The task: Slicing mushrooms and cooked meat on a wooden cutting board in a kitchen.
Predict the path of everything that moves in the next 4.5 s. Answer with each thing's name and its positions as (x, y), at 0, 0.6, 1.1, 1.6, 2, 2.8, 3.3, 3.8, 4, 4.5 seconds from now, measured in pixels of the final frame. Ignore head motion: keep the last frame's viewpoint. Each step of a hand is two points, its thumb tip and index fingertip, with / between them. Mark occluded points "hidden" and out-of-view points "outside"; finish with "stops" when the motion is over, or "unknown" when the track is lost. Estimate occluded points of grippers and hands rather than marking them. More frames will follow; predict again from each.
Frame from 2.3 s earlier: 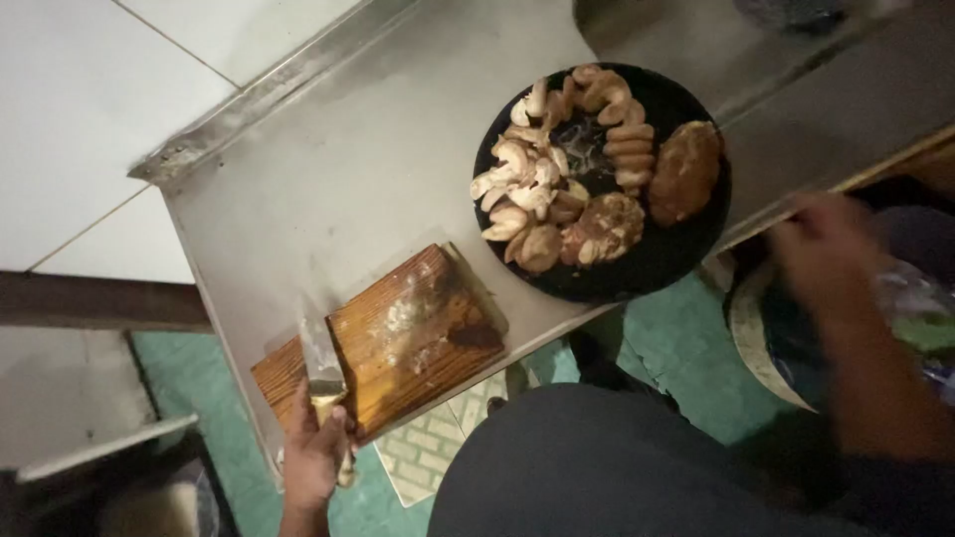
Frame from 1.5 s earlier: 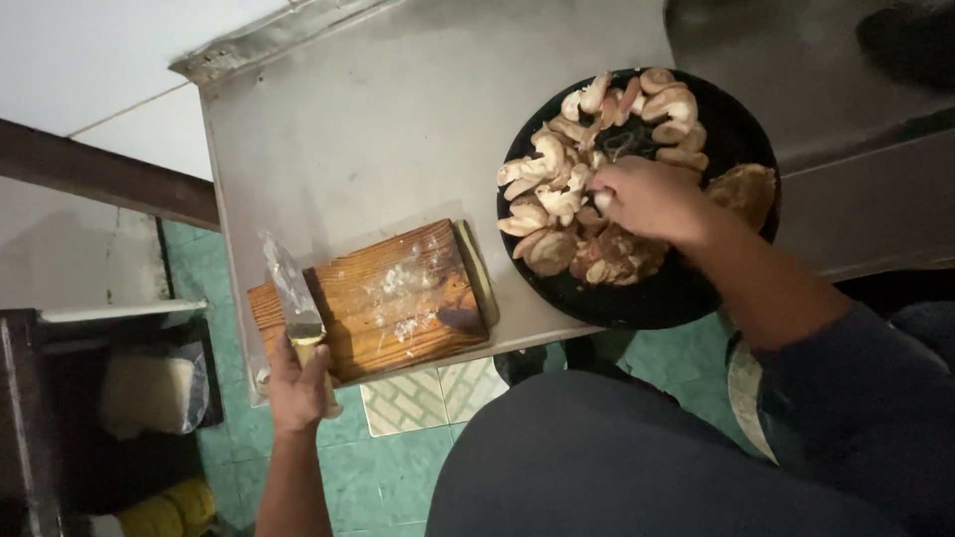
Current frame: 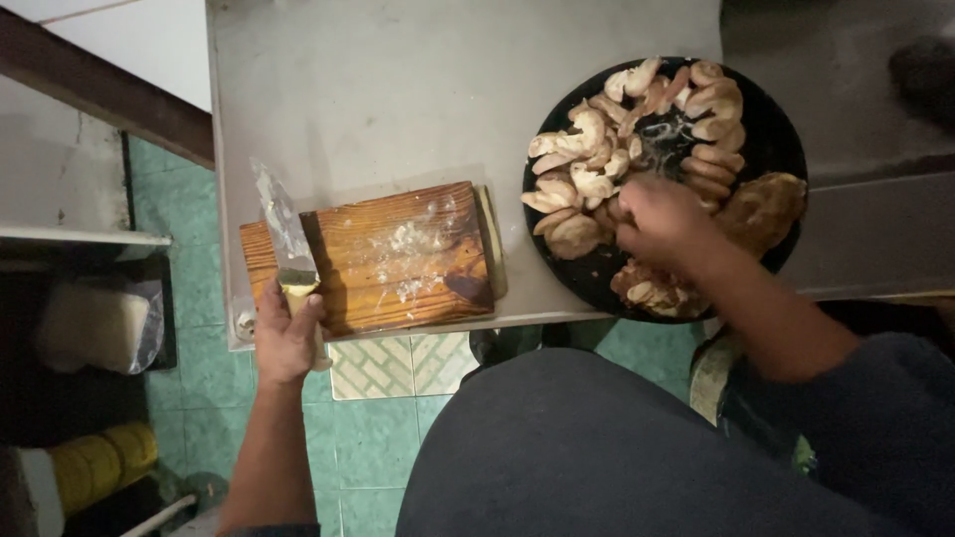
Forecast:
kitchen knife with pale handle: (294, 261) (281, 268) (320, 261) (368, 300) (385, 275) (396, 265) (392, 276) (347, 295) (336, 289) (372, 282)
short coiled piece of cooked intestine: (613, 213) (663, 189) (421, 263) (390, 264) (403, 255) (387, 252) (391, 261) (383, 243) (377, 251) (407, 270)
left hand: (316, 300)/(299, 272) (303, 306)/(283, 276) (340, 306)/(315, 272) (367, 363)/(355, 310) (389, 352)/(369, 294) (386, 354)/(383, 293) (365, 366)/(372, 303) (347, 371)/(320, 321) (341, 360)/(310, 311) (363, 359)/(348, 307)
right hand: (625, 226)/(630, 207) (684, 206)/(694, 142) (442, 272)/(443, 240) (420, 267)/(396, 249) (426, 273)/(429, 242) (414, 279)/(409, 265) (419, 275)/(416, 264) (558, 209)/(557, 185) (405, 267)/(381, 239) (414, 259)/(400, 254)

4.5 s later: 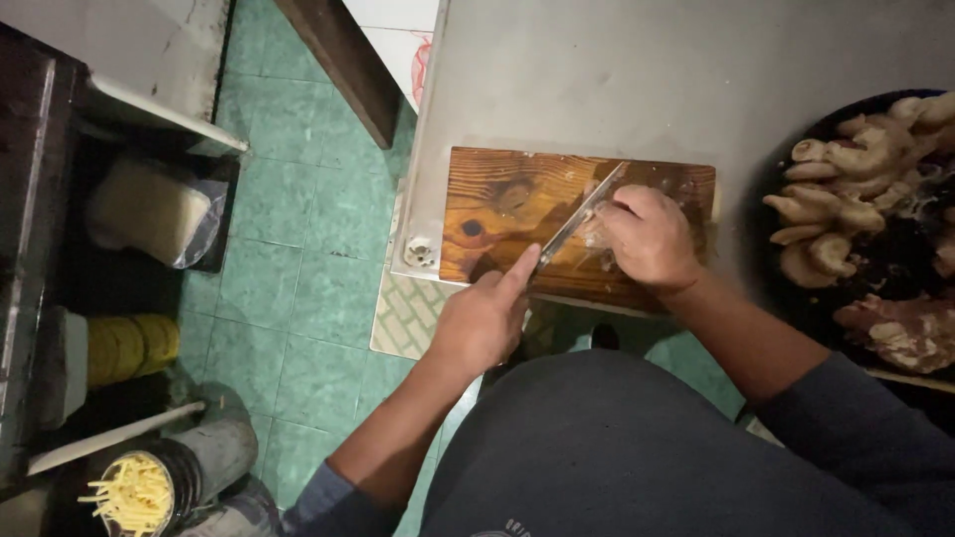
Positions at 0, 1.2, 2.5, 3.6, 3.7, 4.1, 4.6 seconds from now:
kitchen knife with pale handle: (567, 228) (595, 209) (556, 240) (524, 174) (517, 174) (496, 172) (489, 177)
short coiled piece of cooked intestine: (597, 228) (595, 229) (605, 216) (817, 245) (830, 257) (845, 260) (845, 260)
left hand: (523, 305)/(531, 245) (531, 278)/(566, 223) (501, 315)/(518, 258) (518, 235)/(501, 180) (510, 235)/(492, 183) (495, 226)/(479, 176) (493, 223)/(472, 176)
right hand: (606, 220)/(596, 209) (606, 237)/(604, 227) (624, 231)/(626, 207) (806, 239)/(823, 232) (812, 244)/(837, 239) (929, 161)/outside outside

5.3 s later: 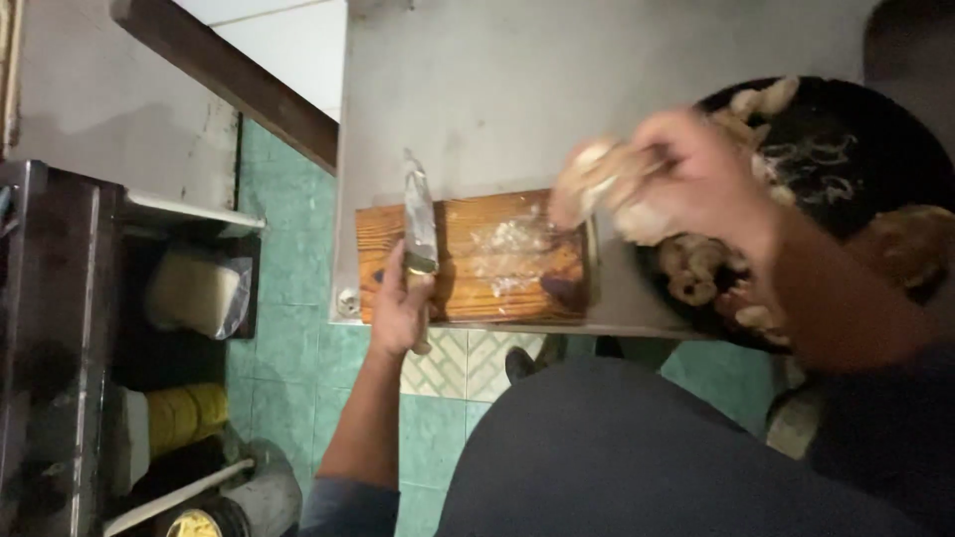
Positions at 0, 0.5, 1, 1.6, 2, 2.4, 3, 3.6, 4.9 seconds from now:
kitchen knife with pale handle: (419, 239) (384, 258) (380, 258) (352, 266) (374, 265) (410, 270) (461, 288) (497, 271) (482, 263)
long coiled strip of cooked intestine: (612, 179) (459, 262) (459, 262) (459, 262) (459, 262) (449, 263) (446, 260) (442, 264) (434, 264)
left hand: (427, 279)/(404, 241) (395, 294)/(380, 258) (395, 296)/(379, 265) (373, 298)/(367, 274) (391, 301)/(370, 271) (420, 313)/(411, 270) (448, 356)/(440, 304) (480, 353)/(473, 297) (472, 346)/(459, 290)
right hand: (635, 181)/(639, 156) (500, 215)/(500, 202) (748, 105)/(772, 97) (741, 128)/(745, 109) (554, 290)/(542, 275) (510, 295)/(511, 268) (512, 285)/(522, 255) (516, 292)/(520, 273) (555, 244)/(558, 225)

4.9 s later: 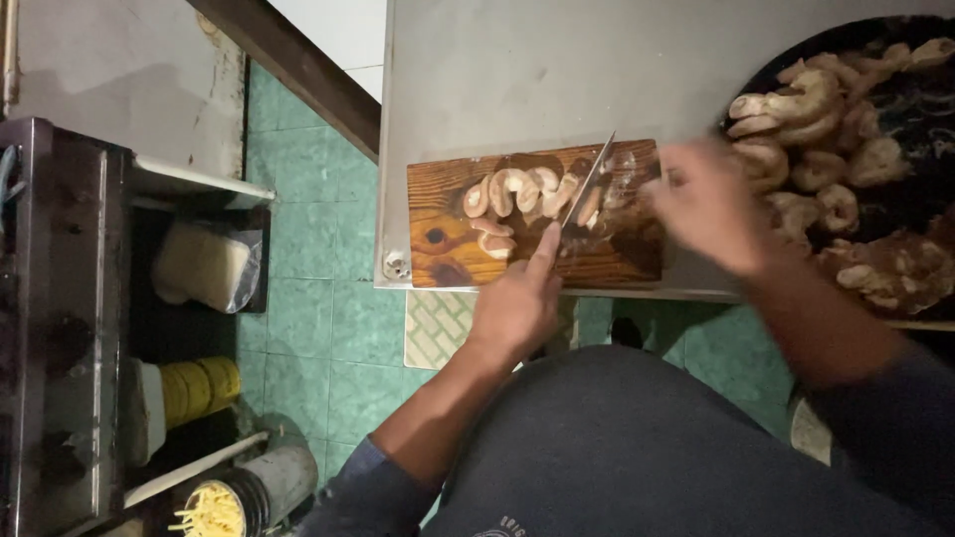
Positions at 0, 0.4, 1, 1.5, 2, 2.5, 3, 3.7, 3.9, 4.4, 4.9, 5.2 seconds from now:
kitchen knife with pale handle: (580, 197) (582, 193) (597, 200) (595, 201) (579, 216) (563, 240) (505, 220) (562, 217) (576, 197) (585, 203) (595, 203) (596, 202)
small round cut of intestine: hidden hidden hidden hidden (642, 190) (867, 131) (936, 112) stops
left hand: (557, 288)/(550, 226) (558, 285)/(553, 224) (551, 294)/(564, 234) (550, 292)/(566, 228) (540, 304)/(542, 247) (534, 316)/(525, 259) (507, 292)/(474, 238) (543, 299)/(529, 239) (554, 285)/(546, 225) (550, 287)/(551, 230) (542, 293)/(562, 233) (546, 290)/(562, 231)
right hand: (657, 185)/(664, 163) (582, 225)/(597, 199) (596, 218)/(602, 208) (595, 218)/(602, 206) (641, 199)/(656, 180) (829, 146)/(853, 118) (696, 154)/(708, 149) (589, 225)/(612, 173) (593, 232)/(610, 182) (607, 224)/(608, 209) (618, 218)/(615, 207) (610, 213)/(623, 196)

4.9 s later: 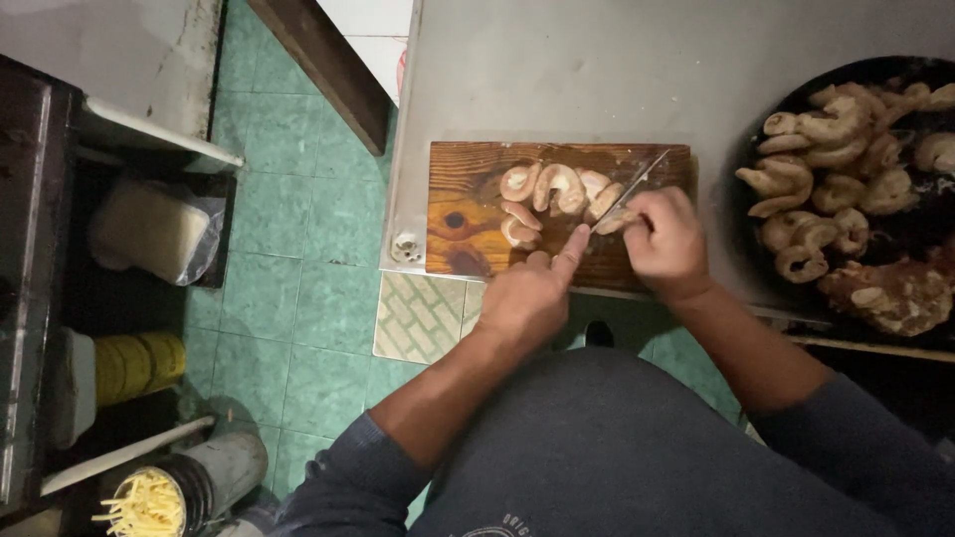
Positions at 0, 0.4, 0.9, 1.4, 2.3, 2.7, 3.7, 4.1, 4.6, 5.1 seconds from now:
kitchen knife with pale handle: (619, 200) (620, 199) (620, 191) (621, 191) (618, 225) (565, 214) (617, 179) (613, 188) (616, 194) (631, 190)
long coiled strip of cooked intestine: (558, 191) (556, 192) (558, 188) (560, 190) (567, 177) (567, 177) (573, 184) (568, 192) (573, 196) (582, 190)
pale plump cut of intestine: hidden hidden hidden hidden (778, 158) outside (944, 139) stops
left hand: (554, 286)/(581, 227) (556, 284)/(581, 225) (561, 278)/(586, 219) (570, 271)/(584, 214) (552, 312)/(569, 254) (551, 297)/(533, 235) (582, 264)/(584, 206) (579, 269)/(577, 211) (576, 276)/(581, 216) (582, 281)/(592, 219)
right hand: (635, 219)/(635, 207) (621, 214)/(634, 199) (626, 213)/(630, 200) (640, 215)/(654, 209) (770, 170)/(788, 159) (883, 151)/(900, 130) (641, 188)/(644, 195) (623, 183)/(627, 181) (639, 209)/(654, 199) (648, 206)/(661, 193)

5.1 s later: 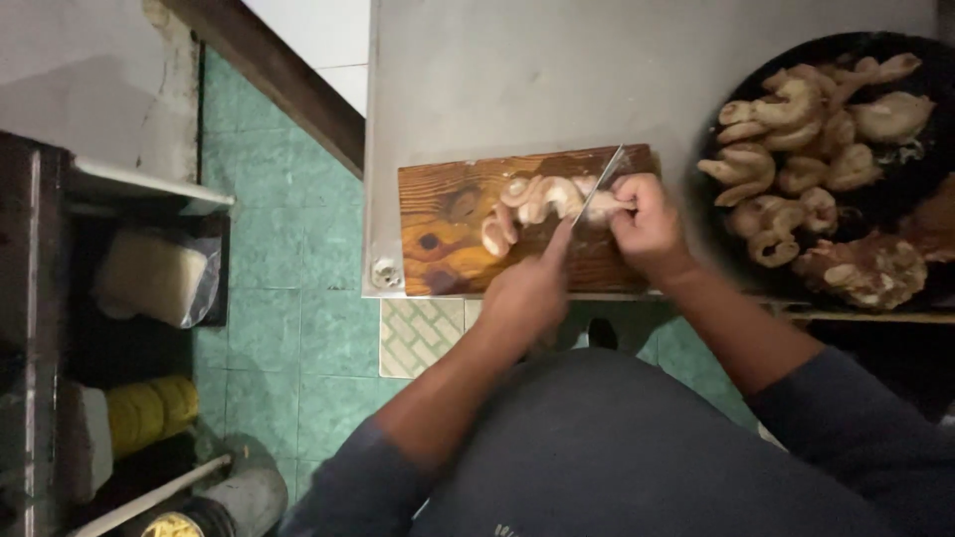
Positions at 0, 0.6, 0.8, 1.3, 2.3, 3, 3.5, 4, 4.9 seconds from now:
kitchen knife with pale handle: (592, 194) (551, 251) (530, 234) (500, 240) (515, 240) (536, 244) (600, 207) (595, 216) (592, 219)
long coiled strip of cooked intestine: (545, 200) (528, 194) (528, 194) (540, 200) (555, 181) (563, 205) (557, 206) (564, 208) (561, 194)
left hand: (557, 287)/(559, 225) (530, 326)/(520, 265) (518, 318)/(497, 260) (501, 313)/(474, 259) (508, 312)/(486, 254) (509, 321)/(502, 262) (552, 273)/(563, 216) (521, 294)/(557, 233) (557, 292)/(560, 237)
right hand: (615, 205)/(625, 191) (866, 115)/(884, 105) (790, 121)/(794, 96) (569, 206)/(558, 187) (586, 174)/(588, 151) (613, 212)/(602, 200) (612, 222)/(605, 215) (629, 213)/(616, 204) (672, 203)/(662, 192)

